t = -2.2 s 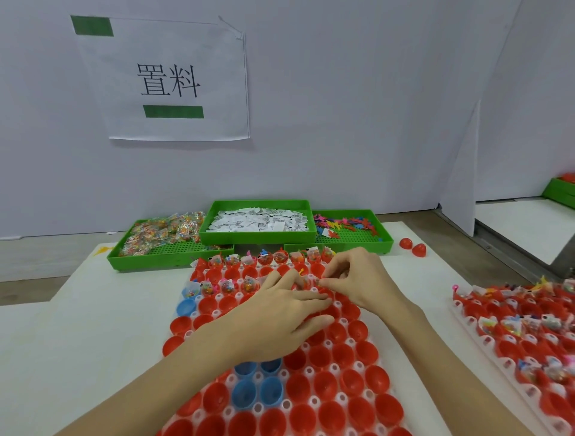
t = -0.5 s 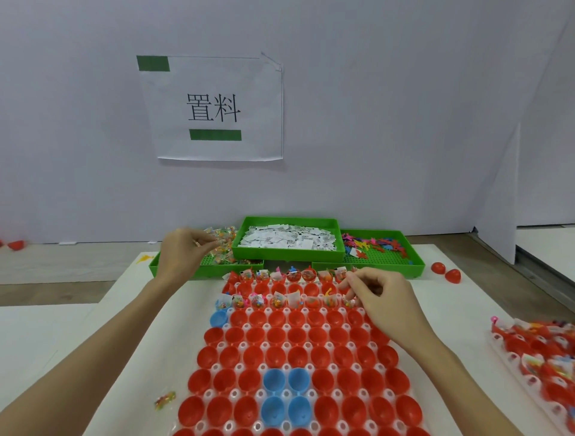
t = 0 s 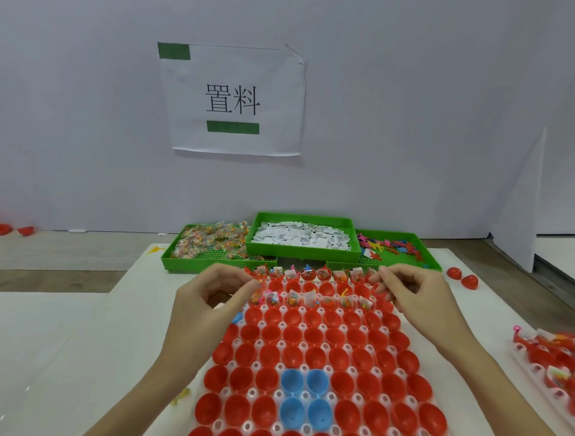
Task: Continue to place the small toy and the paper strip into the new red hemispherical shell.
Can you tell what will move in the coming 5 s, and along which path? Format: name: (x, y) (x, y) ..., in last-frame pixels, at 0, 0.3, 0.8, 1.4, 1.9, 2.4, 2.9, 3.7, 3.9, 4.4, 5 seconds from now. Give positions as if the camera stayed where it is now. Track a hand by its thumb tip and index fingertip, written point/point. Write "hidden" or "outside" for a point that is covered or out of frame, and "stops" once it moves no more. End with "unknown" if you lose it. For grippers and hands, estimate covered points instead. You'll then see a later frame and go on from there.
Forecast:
small clear toy packet: (255, 295) (248, 307) (242, 306) (249, 310) (250, 313) (249, 313) (249, 313) (279, 345) (279, 342) (267, 325) (259, 310)
white paper strip: hidden hidden hidden hidden hidden (334, 239) (340, 235) (277, 331) (276, 334) (262, 321) (251, 308)
left hand: (255, 287)/(252, 283) (246, 304)/(242, 296) (239, 303)/(247, 286) (244, 310)/(254, 296) (244, 309)/(253, 296) (244, 310)/(252, 297) (243, 311)/(251, 296) (273, 341)/(274, 307) (274, 344)/(275, 310) (262, 328)/(260, 319) (250, 317)/(249, 308)
right hand: (382, 269)/(372, 280) (371, 266)/(362, 259) (314, 239)/(323, 246) (313, 243)/(336, 238) (330, 234)/(330, 237) (337, 237)/(333, 235) (339, 231)/(341, 232) (283, 325)/(274, 320) (280, 329)/(275, 325) (333, 271)/(325, 272) (352, 259)/(354, 246)

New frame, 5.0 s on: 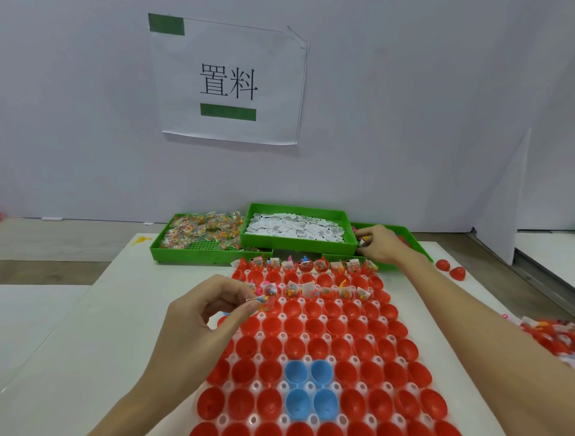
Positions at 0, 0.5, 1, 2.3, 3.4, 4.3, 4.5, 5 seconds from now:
small clear toy packet: (264, 301) (265, 305) (267, 309) (312, 330) (382, 296) stops
white paper strip: (256, 299) (256, 304) (259, 306) (312, 323) hidden hidden hidden hidden
small blue plastic toy: hidden (365, 239) (373, 244) (316, 316) (383, 292) stops
left hand: (255, 308)/(254, 299) (258, 310)/(257, 301) (260, 313)/(261, 303) (302, 333)/(306, 314) (406, 339)/(390, 312) (408, 335)/(386, 315) (406, 334)/(384, 318) (389, 290)/(393, 285)
right hand: (347, 251)/(349, 238) (361, 242)/(363, 237) (372, 240)/(374, 234) (315, 324)/(308, 310) (378, 296)/(379, 290) (374, 286)/(377, 290) (375, 285)/(377, 289) (377, 274)/(379, 292)

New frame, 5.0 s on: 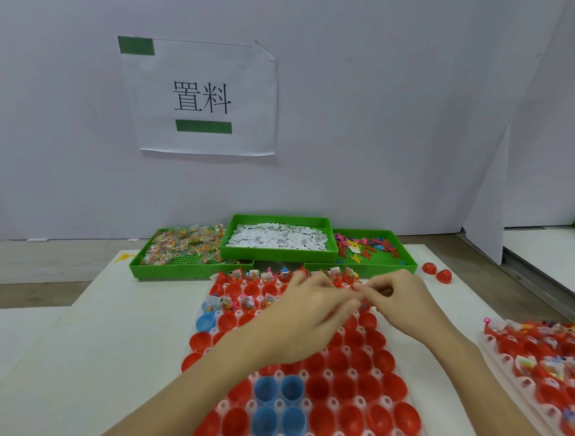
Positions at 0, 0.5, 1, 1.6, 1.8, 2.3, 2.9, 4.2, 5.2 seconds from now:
small clear toy packet: hidden hidden (212, 257) (203, 253) (192, 252) (211, 265) (223, 306) (236, 321) (235, 320)
white paper strip: hidden hidden hidden hidden hidden hidden (309, 244) (238, 318) (236, 317)
left hand: (358, 300)/(366, 294) (209, 250)/(209, 262) (213, 257)/(200, 272) (204, 259)/(201, 257) (189, 254)/(189, 255) (213, 271)/(213, 264) (225, 311)/(228, 298) (240, 330)/(239, 301) (236, 327)/(236, 315)
right hand: (355, 282)/(356, 301) (370, 255)/(363, 270) (372, 255)/(363, 267) (371, 256)/(362, 270) (366, 259)/(359, 272) (359, 264)/(350, 267) (307, 246)/(312, 246) (256, 324)/(243, 317) (344, 254)/(340, 249)

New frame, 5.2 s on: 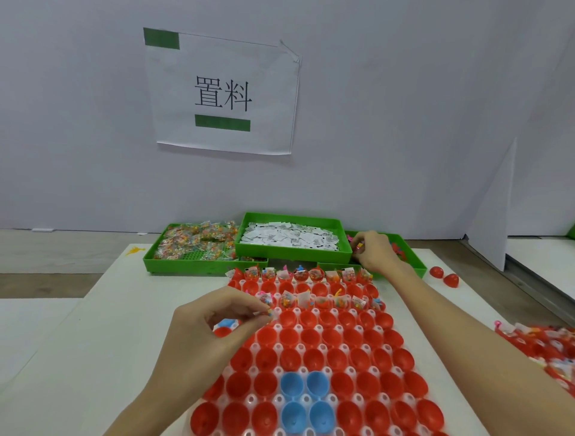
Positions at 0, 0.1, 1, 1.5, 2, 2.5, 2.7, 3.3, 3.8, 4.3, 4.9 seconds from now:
small clear toy packet: (270, 314) (271, 315) (279, 315) (259, 297) (225, 307) (217, 334) stops
white paper strip: (268, 312) (268, 313) (276, 314) (257, 295) (222, 304) hidden hidden hidden hidden hidden hidden
left hand: (268, 322)/(267, 310) (268, 321)/(268, 311) (277, 323)/(275, 306) (256, 307)/(254, 289) (226, 324)/(213, 346) (218, 375)/(218, 378) (218, 373)/(219, 377) (216, 374)/(219, 374) (220, 309)/(227, 323) (206, 239)/(204, 244) (214, 253)/(207, 256)
right hand: (355, 256)/(352, 251) (359, 255)/(354, 251) (282, 312)/(275, 301) (262, 306)/(261, 292) (226, 312)/(230, 303) (213, 332)/(217, 327) (215, 332)/(216, 330) (204, 324)/(217, 328) (372, 253)/(350, 264) (396, 244)/(374, 254) (392, 247)/(370, 256)

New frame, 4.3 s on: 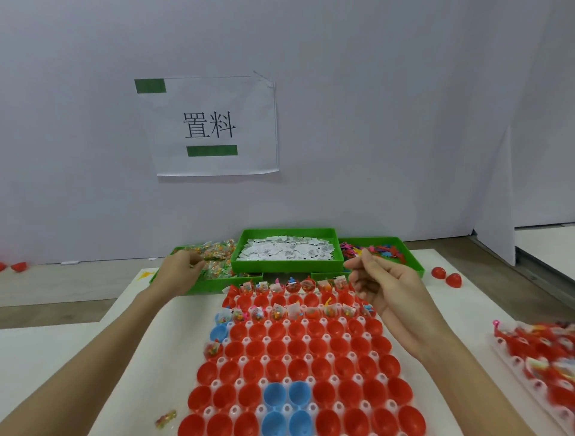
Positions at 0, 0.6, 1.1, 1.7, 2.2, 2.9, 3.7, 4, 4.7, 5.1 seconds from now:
small clear toy packet: hidden hidden hidden hidden (224, 273) (221, 318) (213, 325) (220, 328) (234, 344) (230, 340)
white paper strip: hidden hidden hidden hidden hidden hidden (314, 248) (280, 274) (224, 344) (219, 340)
left hand: (203, 261)/(202, 265) (212, 273)/(205, 276) (216, 277)/(210, 276) (215, 277)/(210, 277) (224, 274)/(221, 273) (226, 332)/(228, 318) (217, 338)/(222, 324) (221, 340)/(221, 327) (231, 353)/(235, 331) (226, 350)/(229, 330)
right hand: (365, 252)/(344, 264) (361, 255)/(341, 266) (354, 263)/(336, 275) (355, 262)/(337, 273) (361, 260)/(341, 271) (330, 261)/(316, 253) (315, 245)/(317, 247) (281, 272)/(285, 271) (289, 293)/(280, 293) (350, 269)/(349, 265)

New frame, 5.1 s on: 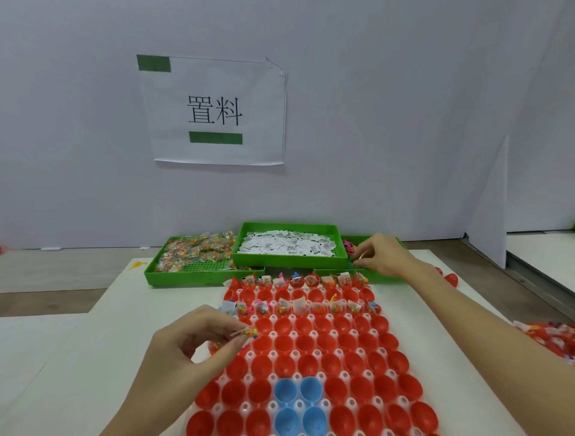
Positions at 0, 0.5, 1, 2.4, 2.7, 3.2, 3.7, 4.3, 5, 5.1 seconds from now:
small clear toy packet: (251, 333) (248, 332) (249, 329) (236, 343) (235, 344) (234, 344) (239, 342) stops
small clear toy packet: hidden hidden hidden hidden hidden hidden hidden hidden (194, 255) (209, 259)
small blue plastic toy: hidden (350, 262) (353, 234) hidden hidden hidden (242, 333) stops
left hand: (242, 343)/(246, 322) (240, 341)/(243, 320) (242, 340)/(245, 321) (214, 387)/(245, 387) (217, 382)/(246, 381) (217, 383)/(248, 380) (218, 360)/(246, 360) (185, 272)/(182, 265) (196, 259)/(199, 254) (216, 269)/(214, 249)
right hand: (355, 264)/(353, 261) (352, 266)/(350, 268) (353, 235)/(354, 233) (236, 339)/(238, 333) (236, 340)/(237, 333) (235, 340)/(240, 332) (298, 284)/(294, 296) (360, 272)/(345, 286) (372, 268)/(357, 283) (372, 270)/(357, 284)

